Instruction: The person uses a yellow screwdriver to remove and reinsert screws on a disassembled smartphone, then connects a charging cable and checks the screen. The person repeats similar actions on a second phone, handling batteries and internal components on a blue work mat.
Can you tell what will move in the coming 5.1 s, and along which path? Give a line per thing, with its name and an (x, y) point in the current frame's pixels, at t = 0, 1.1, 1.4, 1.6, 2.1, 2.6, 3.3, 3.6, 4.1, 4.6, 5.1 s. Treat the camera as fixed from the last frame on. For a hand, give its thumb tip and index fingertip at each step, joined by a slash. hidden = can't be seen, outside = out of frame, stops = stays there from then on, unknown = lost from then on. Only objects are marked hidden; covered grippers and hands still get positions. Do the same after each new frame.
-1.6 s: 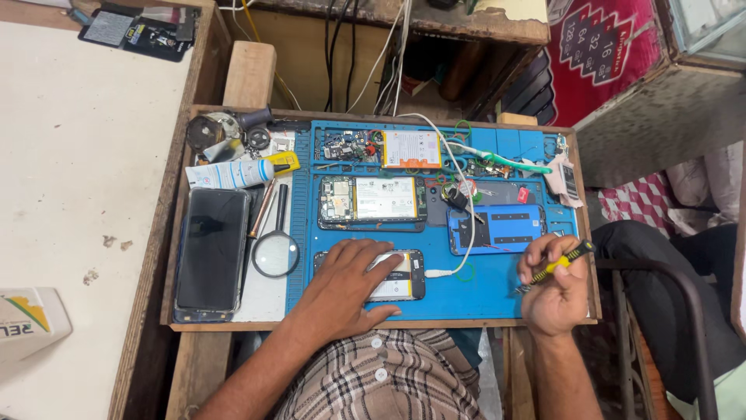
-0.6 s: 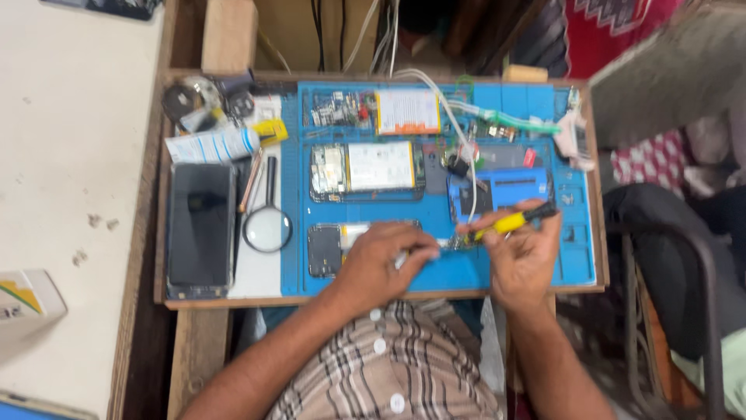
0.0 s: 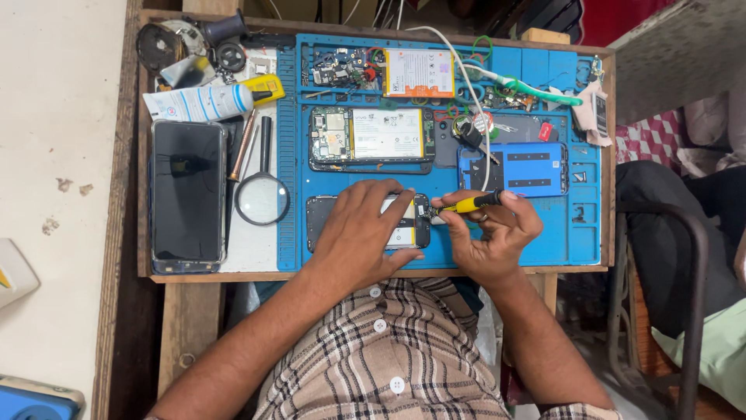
yellow and black screwdriver: (465, 205) (446, 217) (444, 215) (449, 214) (450, 210) (453, 207) (484, 196) (465, 192) (448, 194) (439, 196) (453, 190)
left hand: (415, 259)/(409, 193) (418, 262)/(411, 196) (418, 261)/(411, 194) (418, 258)/(412, 193) (417, 258)/(411, 191) (417, 258)/(411, 191) (416, 208)/(414, 200) (387, 196)/(387, 185) (377, 196)/(390, 186) (412, 246)/(404, 195) (412, 245)/(407, 185)
right hand: (447, 212)/(498, 197) (446, 220)/(471, 214) (448, 221)/(468, 207) (440, 220)/(479, 208) (443, 216)/(484, 205) (447, 210)/(487, 198) (476, 201)/(528, 190) (459, 198)/(499, 185) (440, 207)/(470, 188) (442, 206)/(463, 190) (444, 195)/(483, 183)

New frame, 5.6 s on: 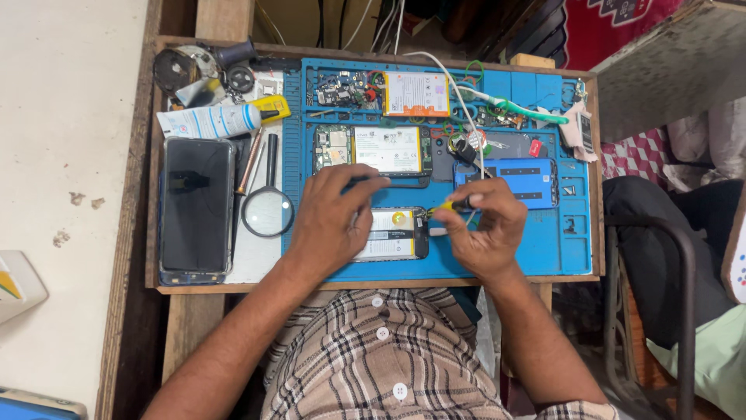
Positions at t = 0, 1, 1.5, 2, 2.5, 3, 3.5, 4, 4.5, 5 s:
yellow and black screwdriver: (446, 208) (460, 199) (451, 196) (447, 194) (452, 195) (454, 197) (453, 197) (453, 194) (453, 193) (462, 195)
left hand: (364, 207)/(383, 183) (406, 225)/(410, 213) (404, 229)/(408, 212) (413, 266)/(407, 207) (414, 265)/(408, 209) (414, 266)/(408, 209) (413, 266)/(408, 209) (414, 265)/(408, 209) (415, 266)/(410, 210) (422, 257)/(416, 209)
right hand: (438, 210)/(479, 198) (458, 204)/(495, 190) (450, 204)/(475, 187) (447, 204)/(473, 189) (442, 200)/(481, 186) (443, 204)/(485, 191) (446, 203)/(485, 191) (447, 203)/(483, 188) (448, 202)/(479, 184) (459, 203)/(496, 188)

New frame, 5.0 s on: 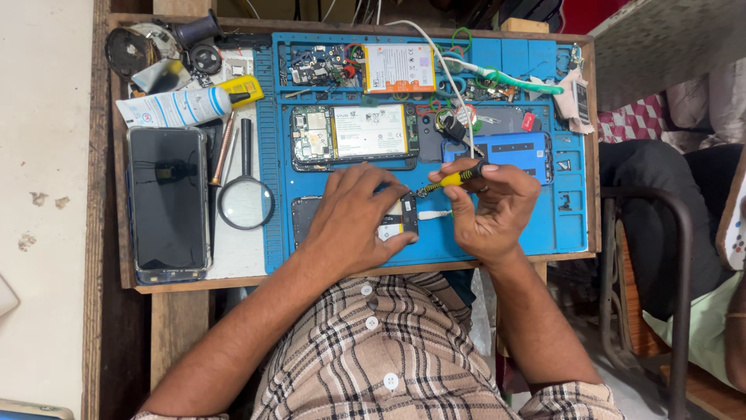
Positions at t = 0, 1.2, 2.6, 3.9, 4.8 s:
yellow and black screwdriver: (451, 180) (504, 194) (442, 245) stops
left hand: (411, 244)/(403, 193) (397, 253)/(411, 194) (376, 255)/(384, 207) stops
right hand: (448, 187)/(488, 169) (506, 196)/(552, 179) (436, 225)/(406, 220) (412, 224)/(391, 229) (417, 223)/(387, 231)

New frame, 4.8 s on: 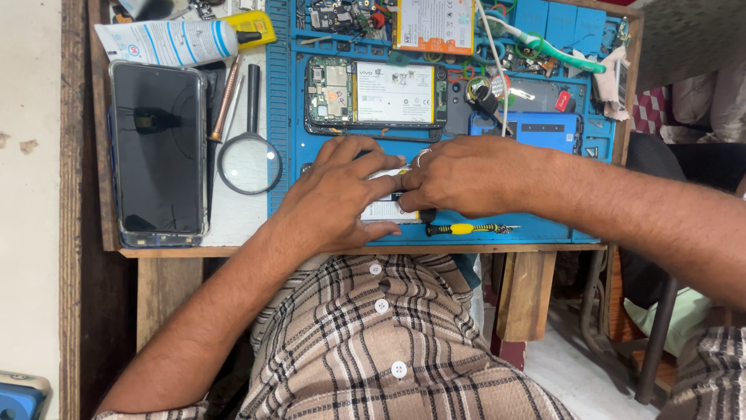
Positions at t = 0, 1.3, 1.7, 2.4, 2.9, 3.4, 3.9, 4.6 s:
yellow and black screwdriver: (467, 229) (468, 227) (476, 240) (483, 161) (472, 160) (462, 170) stops
left hand: (390, 231)/(400, 182) (426, 233)/(413, 166) (424, 236)/(413, 169) (426, 235)/(414, 168) (427, 234)/(414, 167) (431, 232)/(416, 165) (435, 231)/(415, 159) (424, 227)/(419, 166)
right hand: (434, 202)/(399, 206) (468, 241)/(483, 213) (481, 251)/(481, 233) (467, 168)/(535, 148) (457, 166)/(514, 150) (435, 197)/(493, 162) (440, 192)/(491, 162) (448, 177)/(498, 159)

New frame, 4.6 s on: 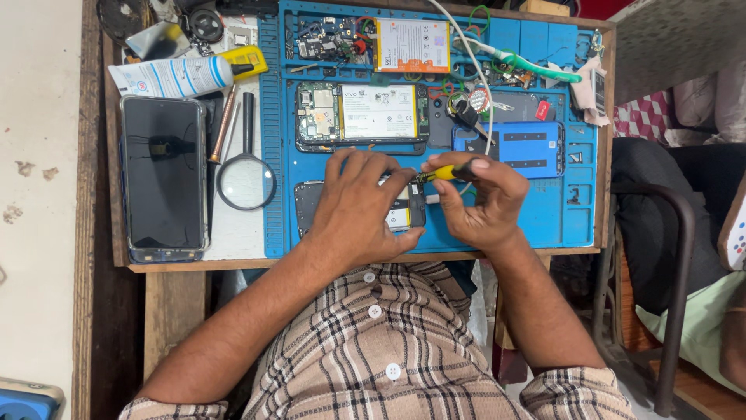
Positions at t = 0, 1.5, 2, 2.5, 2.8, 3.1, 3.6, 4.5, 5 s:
yellow and black screwdriver: (444, 173) (449, 167) (452, 158) (508, 152) (506, 155) (513, 157) (446, 227) stops
small black phone speaker cover: (417, 202) (417, 202) (422, 195) (404, 164) (392, 155) (342, 154) (337, 161) (327, 158) (327, 158)
left hand: (416, 233)/(408, 174) (428, 237)/(408, 177) (433, 227)/(407, 180) (405, 178)/(405, 170) (375, 147)/(371, 144) (319, 139)/(318, 136) (314, 157)/(307, 145) (404, 239)/(402, 186) (403, 236)/(403, 181)
right hand: (433, 184)/(476, 164) (447, 173)/(480, 155) (444, 167)/(483, 145) (495, 156)/(558, 140) (493, 160)/(556, 145) (499, 162)/(559, 136) (462, 234)/(444, 221) (457, 230)/(444, 219) (458, 228)/(444, 214)

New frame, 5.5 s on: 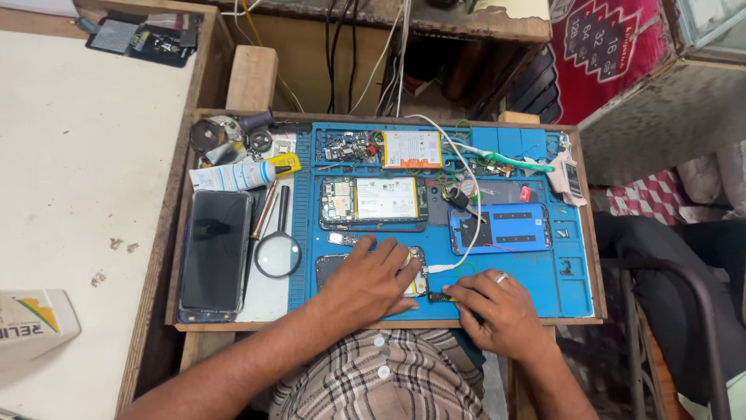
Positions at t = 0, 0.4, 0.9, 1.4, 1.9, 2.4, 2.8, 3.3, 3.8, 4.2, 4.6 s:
opened black smartphone with exposed battery: (372, 276) (372, 276) (373, 273) (372, 273) (371, 272) (372, 270) (371, 271) (372, 271) (376, 270) (381, 263) (383, 266)
white charging cable: (459, 163) (459, 163) (459, 163) (459, 163) (459, 163) (459, 163) (459, 163) (459, 163) (478, 157) stops
left hand: (412, 312)/(414, 261) (414, 308)/(414, 261) (416, 304)/(414, 260) (415, 305)/(413, 262) (413, 302)/(417, 259) (410, 300)/(410, 254) (411, 304)/(413, 258) (410, 304)/(412, 258) (412, 298)/(415, 255) stops
right hand: (461, 306)/(448, 290) (461, 307)/(450, 290) (460, 305)/(449, 289) (456, 307)/(449, 292) (463, 307)/(454, 294) (461, 305)/(454, 292) (461, 305)/(454, 292) (452, 303)/(456, 288) (465, 265)/(474, 248) (452, 261)/(452, 241) (446, 261)/(441, 249)

